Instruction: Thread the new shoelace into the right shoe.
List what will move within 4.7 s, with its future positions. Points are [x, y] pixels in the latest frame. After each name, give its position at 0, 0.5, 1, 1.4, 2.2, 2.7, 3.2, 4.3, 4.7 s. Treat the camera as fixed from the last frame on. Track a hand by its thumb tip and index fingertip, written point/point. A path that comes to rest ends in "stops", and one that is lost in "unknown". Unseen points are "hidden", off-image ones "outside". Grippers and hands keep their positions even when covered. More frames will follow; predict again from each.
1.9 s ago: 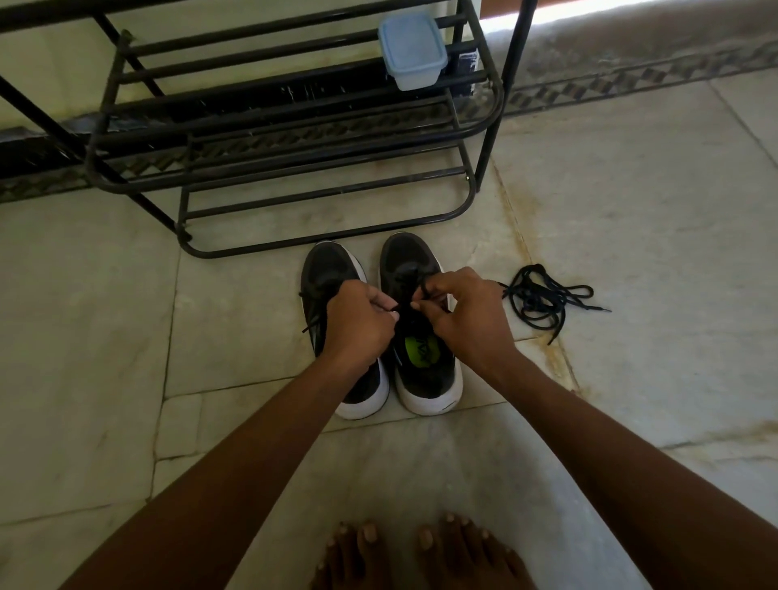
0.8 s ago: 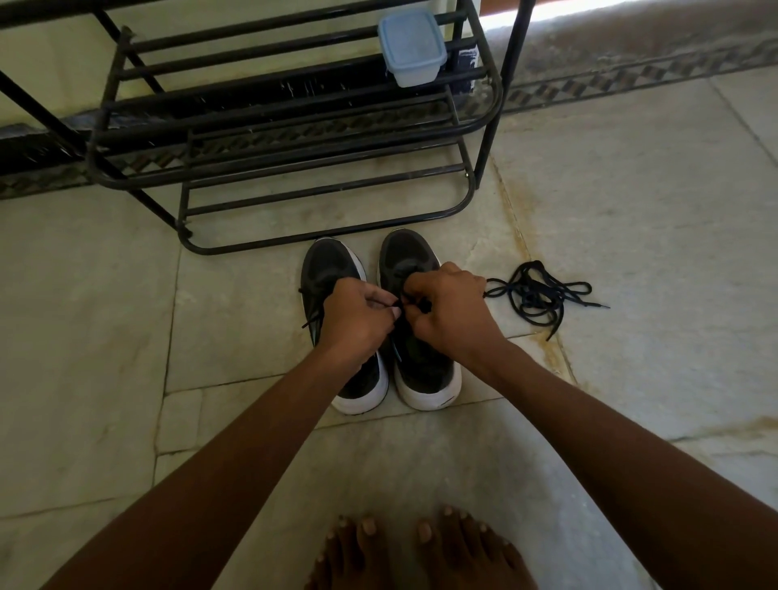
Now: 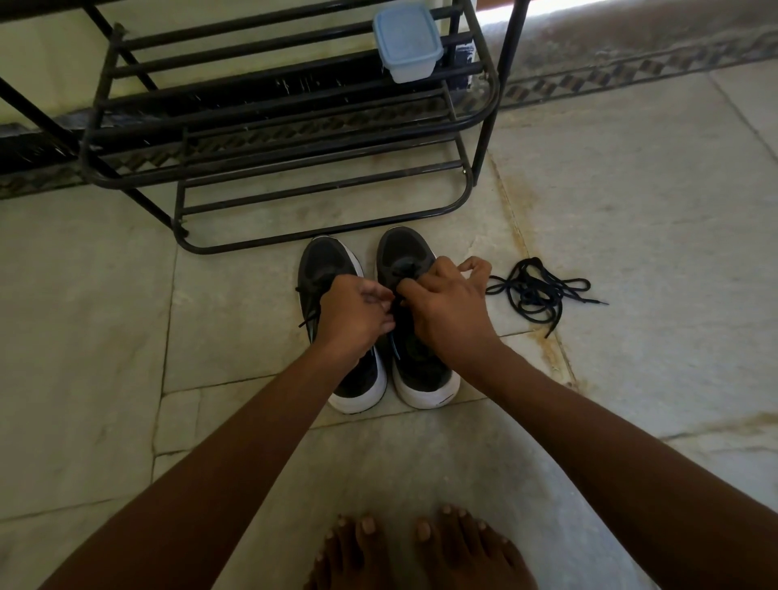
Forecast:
black shoelace: [399, 298] [398, 298] [394, 294] [396, 297] [400, 298] [400, 298] [409, 295] [412, 293] [416, 280]
left hand: [384, 304]/[395, 298] [385, 302]/[396, 298] [381, 302]/[393, 295] [386, 301]/[397, 300] [383, 305]/[394, 317] [351, 239]/[353, 245] [357, 253]/[367, 285] [360, 253]/[381, 258] [374, 241]/[383, 241]
right hand: [416, 305]/[412, 297] [410, 309]/[409, 302] [412, 299]/[405, 290] [416, 297]/[410, 290] [418, 299]/[414, 294] [426, 312]/[436, 295] [426, 315]/[439, 302] [453, 284]/[443, 286] [471, 262]/[445, 250]

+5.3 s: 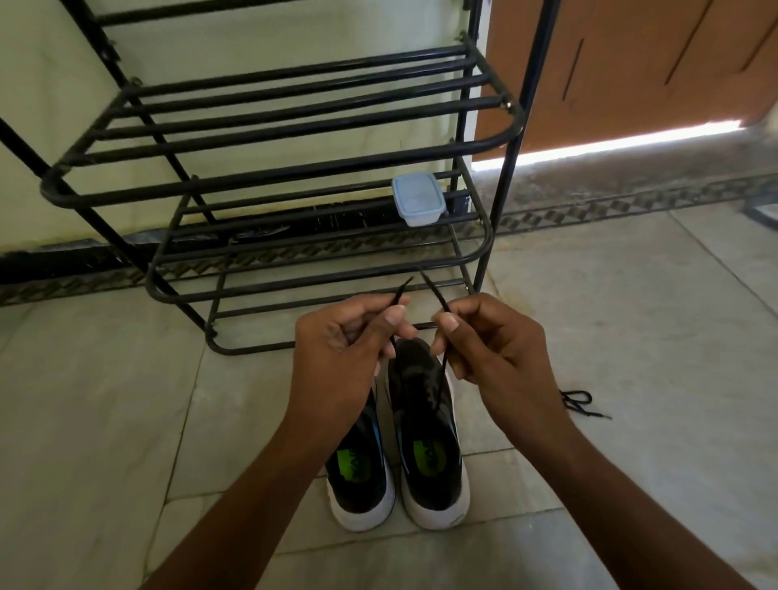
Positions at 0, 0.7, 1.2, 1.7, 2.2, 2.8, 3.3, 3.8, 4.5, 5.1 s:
black shoelace: [422, 353] [419, 343] stops
left hand: [393, 310]/[402, 296] [400, 284]/[403, 276] [396, 283]/[393, 272] [396, 284]/[392, 273] [398, 288]/[397, 278] stops
right hand: [450, 315]/[440, 326] [433, 281]/[430, 285] [426, 279]/[421, 272] [422, 282]/[418, 275] [422, 287]/[416, 279] [425, 287]/[419, 279] [425, 288]/[420, 279] stops

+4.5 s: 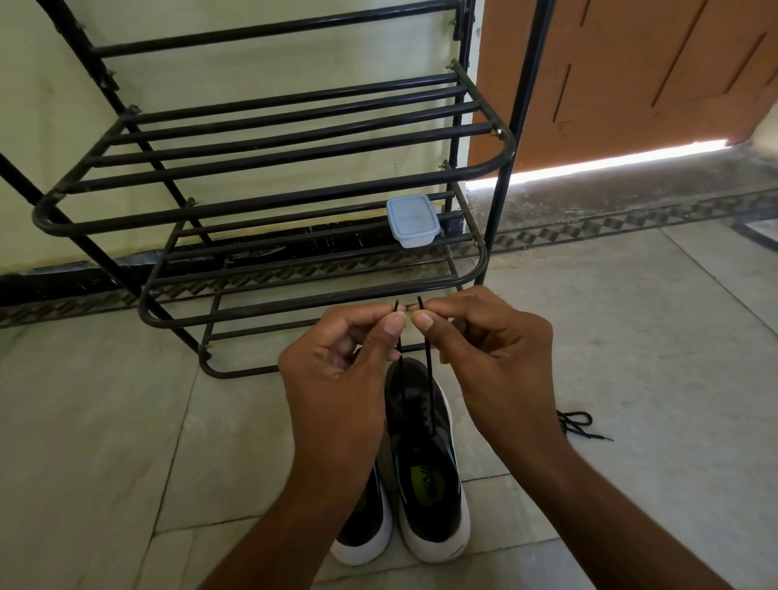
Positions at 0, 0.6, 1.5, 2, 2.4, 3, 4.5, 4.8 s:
black shoelace: [416, 370] [415, 370] [432, 426] [430, 435] [415, 469] [387, 445] [437, 419] [435, 420]
left hand: [396, 318]/[395, 306] [396, 320]/[395, 307] [407, 440]/[400, 413] [416, 476]/[415, 479] [439, 428]/[433, 436] [359, 423]/[364, 422] [422, 422]/[421, 417] [401, 412]/[401, 407]
right hand: [424, 315]/[420, 306] [423, 315]/[419, 307] [450, 398]/[452, 391] [455, 434]/[464, 441] [418, 480]/[419, 508] [371, 452]/[412, 457] [462, 413]/[462, 419] [472, 417]/[465, 417]

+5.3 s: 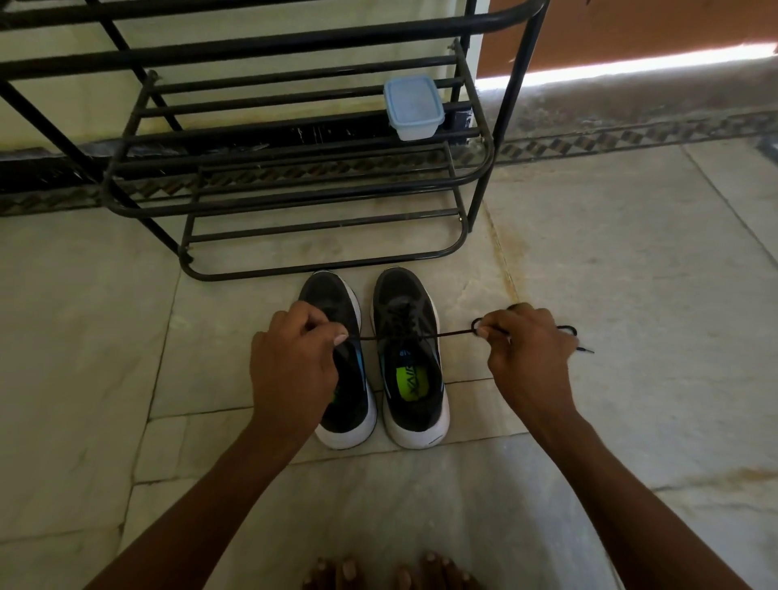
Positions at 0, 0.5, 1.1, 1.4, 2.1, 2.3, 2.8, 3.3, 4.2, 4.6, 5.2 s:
left hand: [330, 339]/[335, 333] [339, 352]/[345, 333] [374, 330]/[380, 337] [350, 329]/[357, 338] [335, 333]/[345, 341] [333, 340]/[345, 342] [340, 334]/[350, 341] [384, 303]/[396, 320] [414, 341]/[411, 322] [388, 327]/[386, 325] [400, 311]/[395, 314]
right hand: [496, 334]/[483, 333] [487, 344]/[479, 334] [437, 338]/[432, 341] [457, 340]/[449, 340] [478, 349]/[464, 341] [476, 347]/[465, 341] [476, 346]/[462, 340] [440, 317]/[428, 334] [427, 332]/[414, 328] [441, 320]/[443, 327] [434, 351]/[414, 344]

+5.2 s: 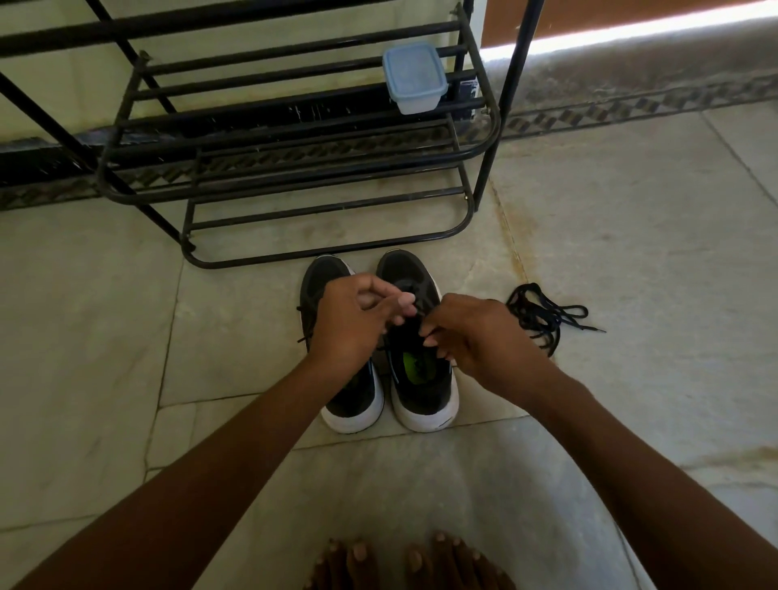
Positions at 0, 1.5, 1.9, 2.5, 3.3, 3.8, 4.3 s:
black shoelace: [412, 320] [410, 313] [406, 316] [413, 320] [416, 323] [415, 323] outside
left hand: [405, 292]/[400, 296] [384, 308]/[407, 296] [392, 309]/[404, 298] [348, 328]/[369, 311] [336, 350]/[349, 337] [334, 355]/[349, 338] [358, 347]/[355, 335]
right hand: [440, 333]/[419, 326] [422, 316]/[422, 306] [420, 319]/[417, 313] [460, 316]/[457, 319] [481, 318]/[472, 321] [480, 320]/[473, 322] [465, 324]/[481, 310]

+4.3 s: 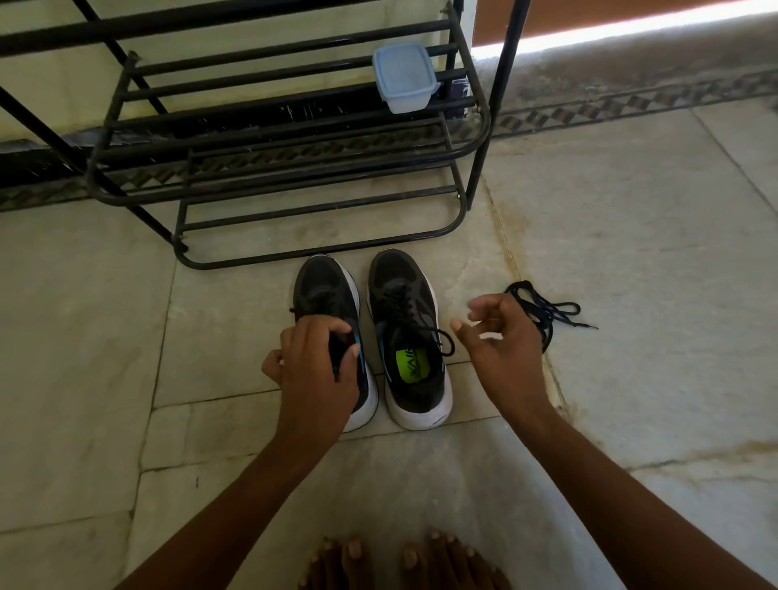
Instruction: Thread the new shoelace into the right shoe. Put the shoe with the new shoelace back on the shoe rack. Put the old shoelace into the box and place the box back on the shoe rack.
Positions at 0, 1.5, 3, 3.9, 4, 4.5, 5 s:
black sneaker with white sole: [408, 339] [383, 103] outside stops
black sneaker with white sole: [334, 343] [33, 160] outside stops
small plastic box with blue lid: [404, 77] [404, 77] [404, 77] [404, 82] [403, 86] [368, 237] [367, 295]
left hand: [351, 347]/[347, 335] [25, 420]/[83, 289] outside [393, 97]/[385, 75] [384, 99]/[377, 71] [331, 217]/[365, 210] [345, 254]/[383, 269]

